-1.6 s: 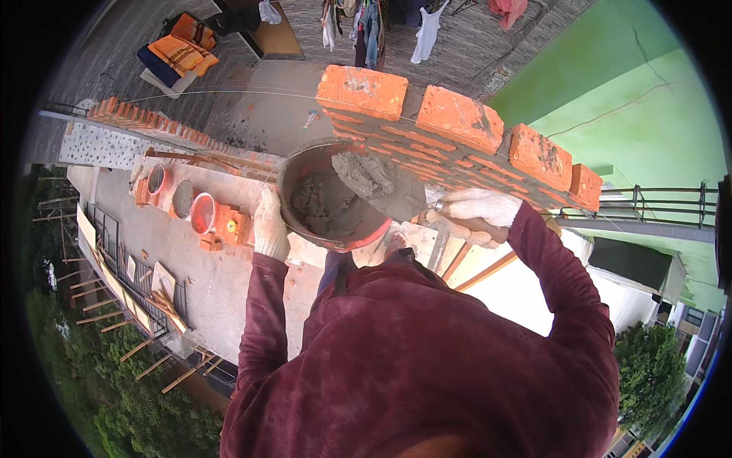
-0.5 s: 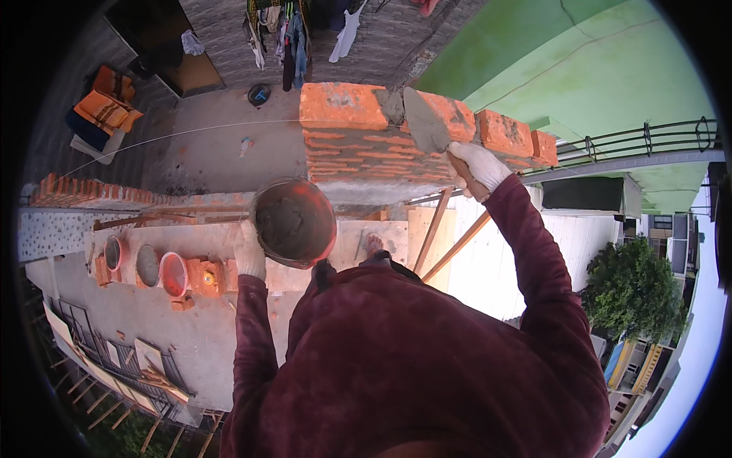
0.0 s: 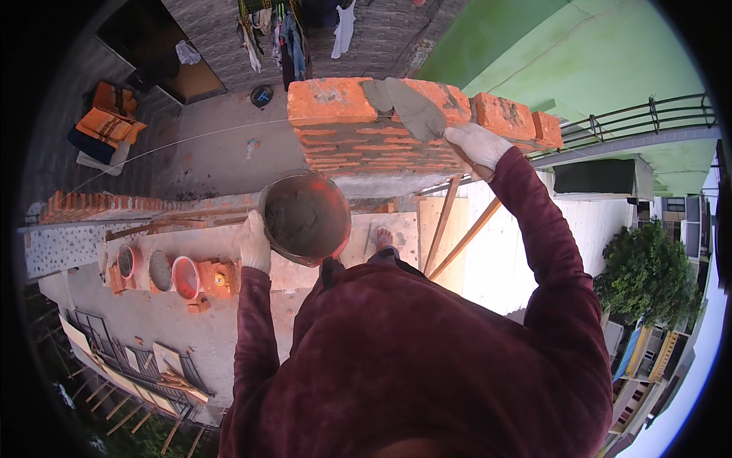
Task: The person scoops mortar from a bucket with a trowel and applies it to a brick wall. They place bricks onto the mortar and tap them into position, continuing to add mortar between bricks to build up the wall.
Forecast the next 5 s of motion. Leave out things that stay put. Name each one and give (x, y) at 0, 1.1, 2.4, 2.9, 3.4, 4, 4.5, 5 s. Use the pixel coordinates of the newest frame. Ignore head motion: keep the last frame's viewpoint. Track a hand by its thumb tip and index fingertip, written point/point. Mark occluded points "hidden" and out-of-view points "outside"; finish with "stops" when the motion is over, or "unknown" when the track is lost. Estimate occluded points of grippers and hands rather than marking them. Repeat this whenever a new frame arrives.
red mortar bucket: (305, 219) (342, 199) (313, 218) (314, 215) (307, 217) (296, 226) (279, 238) (287, 232)
wooden-handled steel trowel: (424, 119) (352, 223) (516, 138) (512, 135) (496, 136) (491, 139) (522, 149) (502, 129)
left hand: (252, 212)/(261, 216) (287, 152)/(290, 169) (250, 223)/(266, 217) (253, 215)/(265, 213) (249, 209)/(264, 212) (239, 223)/(255, 219) (220, 240)/(233, 240) (228, 232)/(242, 228)
right hand: (450, 130)/(447, 144) (393, 243)/(399, 234) (534, 156)/(523, 166) (524, 152)/(522, 166) (517, 150)/(514, 164) (510, 177)/(512, 171) (533, 171)/(537, 163) (527, 151)/(525, 143)

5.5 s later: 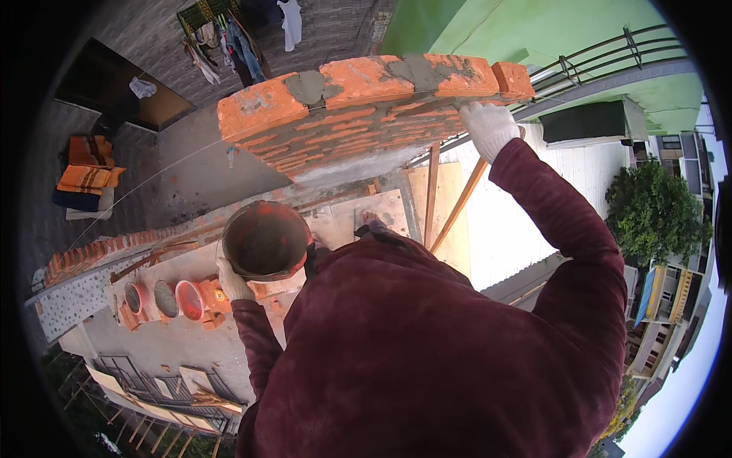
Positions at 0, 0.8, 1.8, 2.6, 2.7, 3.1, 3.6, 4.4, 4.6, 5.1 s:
red mortar bucket: (267, 240) (255, 245) (296, 231) (321, 208) (322, 209) (325, 206) (291, 233) (289, 252) (285, 246) (279, 243)
wooden-handled steel trowel: (440, 105) (400, 105) (399, 173) (337, 231) (334, 231) (365, 215) (430, 152) (463, 113) (482, 116) (458, 117)
left hand: (216, 257)/(229, 245) (208, 259)/(219, 249) (239, 220)/(250, 217) (270, 172)/(272, 179) (270, 173)/(271, 180) (263, 196)/(276, 197) (238, 238)/(247, 231) (240, 269)/(248, 263) (238, 262)/(247, 257) (230, 259)/(240, 253)
right hand: (477, 123)/(472, 111) (421, 115)/(431, 107) (427, 192)/(425, 179) (372, 200)/(363, 194) (373, 210)/(364, 203) (399, 225)/(390, 209) (447, 182)/(449, 172) (470, 125)/(472, 132) (488, 137)/(491, 143) (467, 135)/(466, 129)

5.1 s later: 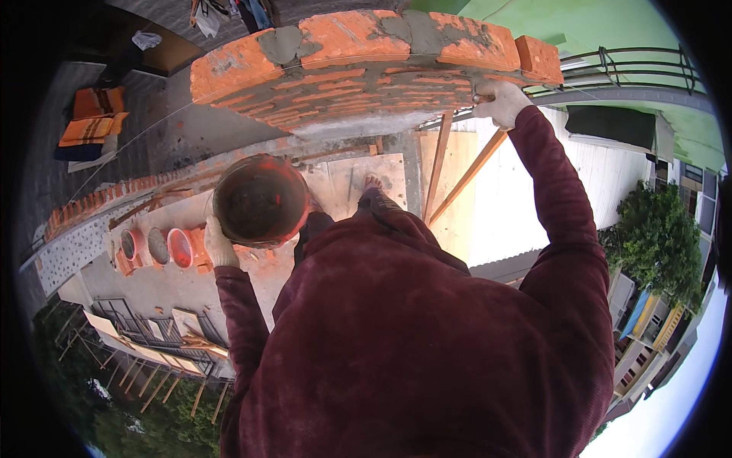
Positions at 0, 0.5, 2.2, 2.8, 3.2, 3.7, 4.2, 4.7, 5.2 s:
red mortar bucket: (261, 202) (268, 210) (235, 189) (228, 188) (246, 185) (255, 180) (247, 227) (284, 187) (301, 160)
wooden-handled steel trowel: (471, 89) (481, 89) (286, 159) (269, 189) (275, 201) (343, 126) (371, 83) (380, 81) (374, 106)
left hand: (209, 216)/(221, 209) (216, 221)/(227, 215) (179, 168)/(200, 170) (171, 144)/(191, 150) (179, 157)/(196, 162) (186, 201)/(202, 190) (191, 254)/(201, 241) (223, 204)/(235, 194) (242, 173)/(254, 166)
right hand: (477, 112)/(479, 105) (487, 110)/(490, 102) (331, 193)/(333, 179) (312, 162)/(298, 155) (323, 194)/(310, 181) (376, 154)/(373, 132) (379, 105)/(382, 95) (389, 91)/(396, 100) (390, 122)/(395, 113)

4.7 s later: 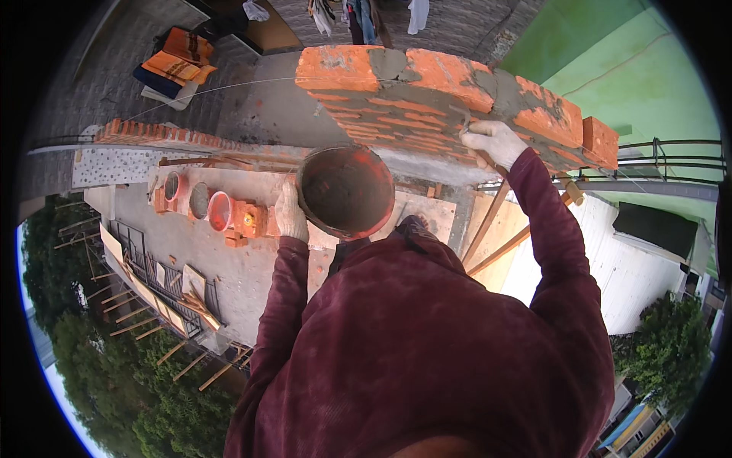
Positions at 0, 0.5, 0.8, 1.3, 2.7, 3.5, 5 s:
red mortar bucket: (345, 191) (368, 174) (344, 188) (333, 187) (293, 172) (300, 176) (452, 206)
wooden-handled steel trowel: (460, 125) (448, 147) (468, 125) (464, 103) (406, 142) (476, 141) (451, 226)
left hand: (285, 183)/(299, 180) (312, 164)/(324, 163) (291, 176)/(304, 175) (283, 179)/(298, 178) (247, 167)/(260, 166) (252, 167)/(266, 165) (473, 145)/(461, 152)
right hand: (465, 137)/(469, 147) (458, 165)/(464, 159) (472, 146)/(477, 143) (474, 127)/(489, 120) (406, 177)/(419, 169) (479, 155)/(490, 154) (453, 273)/(459, 264)

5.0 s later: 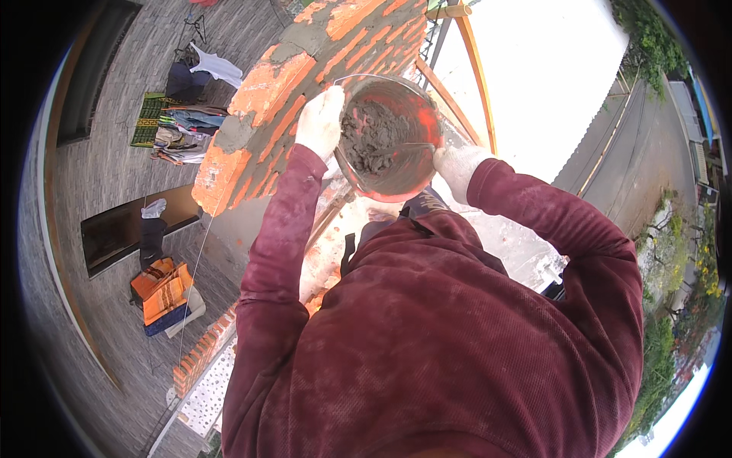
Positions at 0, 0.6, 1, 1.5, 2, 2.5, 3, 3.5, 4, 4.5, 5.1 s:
red mortar bucket: (387, 137) (412, 118) (385, 124) (341, 195) (321, 216) (332, 200) (338, 170) (322, 177) (325, 175) (314, 179) (326, 195)
wooden-handled steel trowel: (409, 147) (415, 146) (418, 143) outside outside (387, 29) (332, 151) (332, 182) (349, 169) (328, 197) (403, 7)
left hand: (335, 90)/(342, 103) (353, 66)/(361, 81) (307, 115)/(322, 120) (290, 208)/(300, 198) (276, 241)/(285, 233) (280, 219)/(294, 208) (270, 169)/(288, 171) (255, 174)/(271, 184) (252, 183)/(273, 180) (245, 209)/(268, 202) (275, 220)/(288, 211)
right hand: (454, 171)/(451, 159) (451, 185)/(453, 181) (483, 169)/(460, 172) (448, 5)/(452, 5) outside/(423, 5) (411, 42)/(415, 62) (383, 159)/(365, 144) (385, 168)/(368, 159) (405, 172)/(404, 169) (387, 216)/(379, 213) (434, 63)/(429, 55)

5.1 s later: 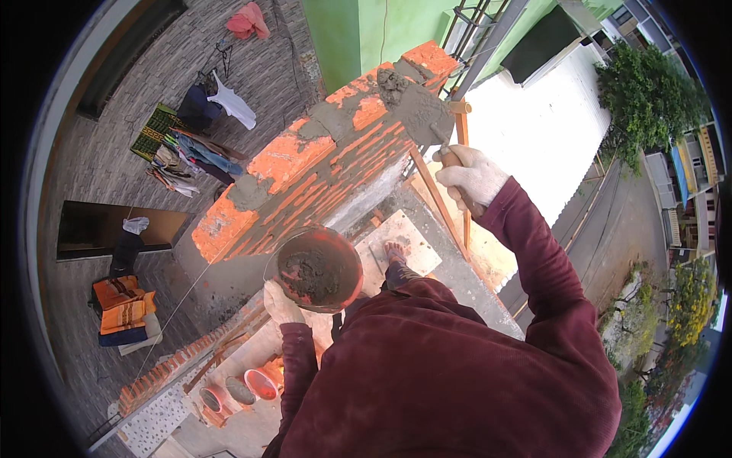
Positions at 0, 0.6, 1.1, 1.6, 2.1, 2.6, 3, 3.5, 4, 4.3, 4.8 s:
red mortar bucket: (317, 269) (292, 295) (301, 288) (295, 298) (282, 320) (286, 318) (303, 328) (309, 343) (298, 343) (291, 343) (280, 334)
wooden-handled steel trowel: (427, 120) (436, 88) (418, 90) (466, 83) (395, 115) (424, 75) (403, 46) (319, 91) (237, 159) (180, 198) (269, 179)
left hand: (266, 282)/(279, 276) (249, 314)/(257, 307) (259, 308)/(266, 302) (250, 317)/(258, 309) (236, 335)/(245, 330) (241, 340)/(249, 333) (270, 355)/(276, 346) (281, 373)/(287, 366) (274, 373)/(280, 361) (265, 369)/(274, 360) (250, 362)/(261, 354)
right hand: (441, 178)/(437, 167) (453, 101)/(452, 117) (431, 96)/(429, 114) (475, 98)/(465, 110) (403, 131)/(380, 133) (426, 117)/(431, 113) (421, 35)/(423, 33) (349, 76)/(348, 69) (264, 145)/(260, 136) (211, 190)/(224, 177) (293, 171)/(314, 173)

